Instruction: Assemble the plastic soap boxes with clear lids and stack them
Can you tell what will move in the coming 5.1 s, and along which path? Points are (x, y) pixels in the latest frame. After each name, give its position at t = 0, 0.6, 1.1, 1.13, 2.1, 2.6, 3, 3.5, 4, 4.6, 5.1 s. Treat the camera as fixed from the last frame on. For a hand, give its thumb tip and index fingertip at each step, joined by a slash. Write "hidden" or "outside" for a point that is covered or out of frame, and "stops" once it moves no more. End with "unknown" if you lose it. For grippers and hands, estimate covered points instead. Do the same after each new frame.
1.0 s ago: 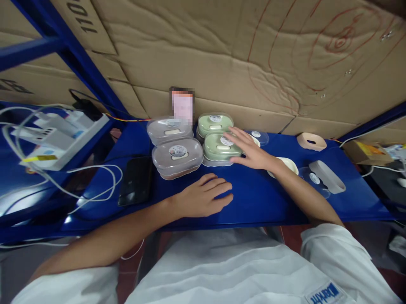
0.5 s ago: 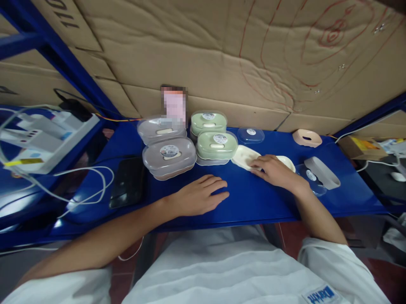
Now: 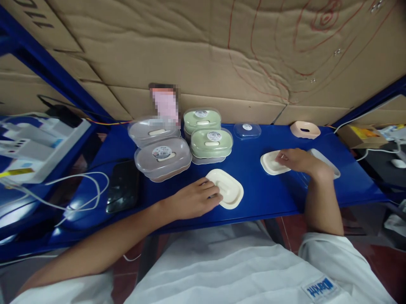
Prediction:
cream soap box base: (224, 188) (208, 187) (202, 182) (202, 182) (175, 208) (175, 208) (175, 208) (175, 208) (175, 208) (185, 195) (195, 187)
cream soap box base: (268, 164) (255, 170) (255, 170) (255, 170) (227, 186) (226, 193) (228, 195) hidden hidden hidden hidden
peach soap box insert: (305, 129) (298, 132) (259, 159) (254, 164) (225, 177) (225, 183) (226, 184) (223, 181) (223, 180) (254, 149) (253, 130)
clear lid with sticker: (247, 130) (247, 130) (247, 130) (247, 130) (247, 130) (249, 150) (228, 180) (224, 178) (223, 177) (256, 146) (254, 126)
left hand: (217, 200)/(218, 199) (214, 204)/(220, 196) (214, 197)/(220, 193) (215, 197)/(220, 193) (216, 198)/(217, 191) (215, 195)/(217, 189) (216, 195)/(221, 182) (216, 197)/(215, 185) (215, 195)/(212, 183) (213, 197)/(198, 199) (216, 206)/(207, 201)

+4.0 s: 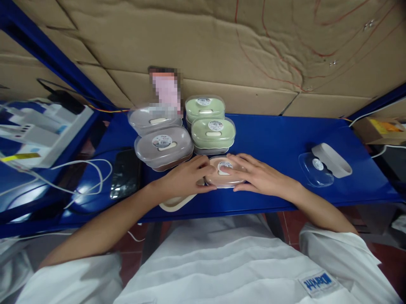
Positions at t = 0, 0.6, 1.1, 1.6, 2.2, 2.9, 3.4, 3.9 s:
cream soap box base: (176, 198) (185, 186) (195, 178) (212, 176) (225, 174) (226, 176) (226, 177) hidden
peach soap box insert: (224, 172) (259, 141) (259, 120) stops
clear lid with sticker: (225, 169) (261, 137) (260, 116) stops
clear lid with sticker: (316, 169) (316, 169) (313, 167) (271, 153) (271, 153) (271, 153) (270, 152) (226, 170)
grey soap box insert: (332, 160) (332, 160) hidden hidden (274, 139) (226, 166) (226, 166) (225, 172)
left hand: (215, 186)/(213, 175) (213, 188)/(198, 190) (216, 197)/(208, 192) (214, 194)/(221, 196) (217, 193)/(223, 186) (215, 183)/(216, 177) (215, 181)/(214, 176) (218, 187)/(224, 165)
right hand: (235, 189)/(221, 170) (266, 153)/(262, 135) (298, 144)/(305, 143) unknown

